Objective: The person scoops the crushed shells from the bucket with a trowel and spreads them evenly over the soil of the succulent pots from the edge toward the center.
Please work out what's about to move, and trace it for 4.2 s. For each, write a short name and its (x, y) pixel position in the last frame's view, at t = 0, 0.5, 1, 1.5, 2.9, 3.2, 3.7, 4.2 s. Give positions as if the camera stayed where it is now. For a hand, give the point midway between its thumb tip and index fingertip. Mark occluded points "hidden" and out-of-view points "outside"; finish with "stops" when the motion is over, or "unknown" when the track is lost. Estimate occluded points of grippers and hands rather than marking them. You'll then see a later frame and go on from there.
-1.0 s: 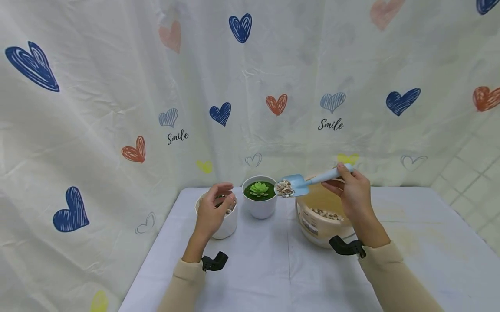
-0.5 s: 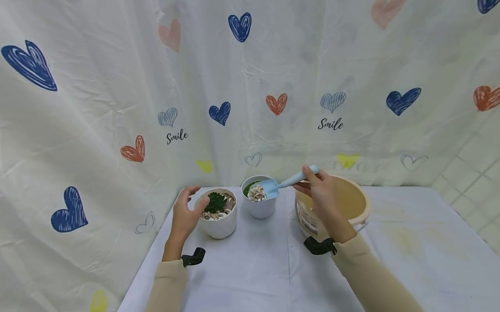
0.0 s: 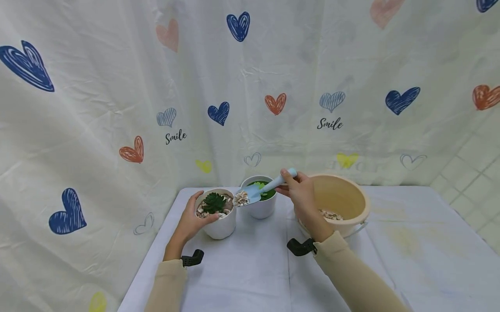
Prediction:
light blue trowel: (263, 189) (256, 192) (252, 193) (250, 193) (255, 190) stops
right hand: (288, 172) (277, 176) (272, 176) (268, 177) (275, 175) (277, 174) (272, 175) (272, 174)

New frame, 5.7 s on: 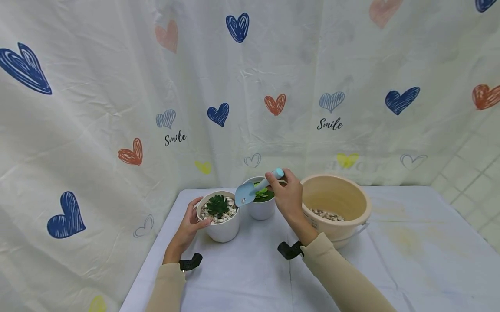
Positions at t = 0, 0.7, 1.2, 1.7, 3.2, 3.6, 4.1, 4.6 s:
light blue trowel: (257, 187) (254, 186) (256, 186) (257, 186) (348, 190) (331, 200) (328, 204) (328, 204)
left hand: (212, 209) (210, 209) (211, 208) (211, 207) (290, 209) (308, 198) stops
right hand: (275, 175) (270, 176) (272, 176) (274, 176) (370, 178) (341, 187) (338, 189) (342, 185)

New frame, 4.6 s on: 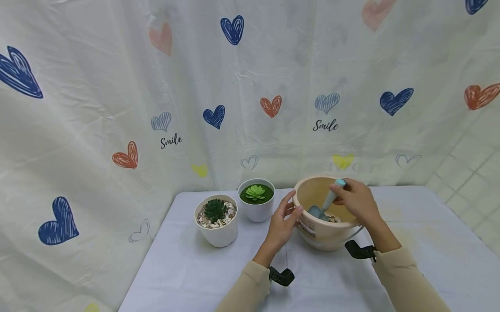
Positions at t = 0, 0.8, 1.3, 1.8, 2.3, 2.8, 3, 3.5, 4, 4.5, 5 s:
light blue trowel: (325, 205) (333, 197) (338, 193) (339, 192) (340, 191) (338, 184) (326, 181) (296, 184) (274, 186) (267, 188) (265, 187)
left hand: (305, 199) (305, 198) (305, 199) (305, 198) (304, 199) (292, 208) (274, 205) (228, 202) (218, 210) (217, 211) (219, 216)
right hand: (338, 186) (358, 179) (369, 177) (370, 176) (373, 176) (371, 170) (360, 167) (325, 169) (303, 171) (293, 172) (289, 171)

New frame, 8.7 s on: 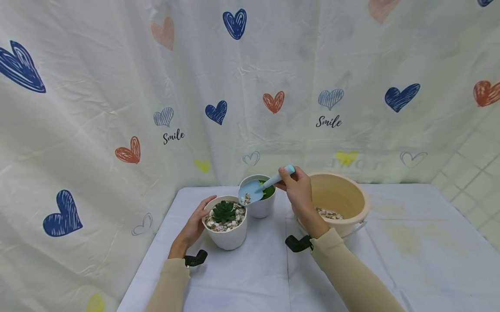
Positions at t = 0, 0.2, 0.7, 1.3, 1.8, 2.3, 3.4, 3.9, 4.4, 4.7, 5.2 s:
light blue trowel: (265, 185) (265, 185) (265, 185) (261, 183) (259, 183) (258, 183) (258, 183) (254, 182) (258, 182) (264, 180) (294, 176)
left hand: (219, 204) (223, 208) (224, 213) (224, 213) (222, 213) (221, 212) (216, 211) (216, 207) (216, 205) (219, 209) (222, 214)
right hand: (286, 169) (287, 169) (286, 169) (282, 169) (277, 170) (275, 171) (276, 171) (272, 173) (277, 172) (285, 171) (322, 166)

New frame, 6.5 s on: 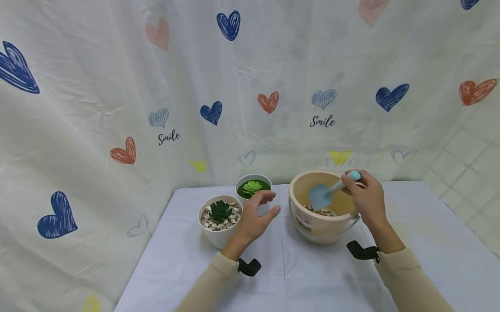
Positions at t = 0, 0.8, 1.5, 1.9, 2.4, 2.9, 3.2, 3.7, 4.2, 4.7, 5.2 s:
light blue trowel: (334, 189) (331, 194) (327, 199) (322, 202) (323, 200) (323, 195) (324, 193) (330, 191) (333, 190) stops
left hand: (284, 201) (303, 192) stops
right hand: (351, 175) (336, 182) (333, 184) (327, 184) (332, 180) (342, 172) (345, 172) (355, 173) (363, 172) (365, 172) (367, 173)

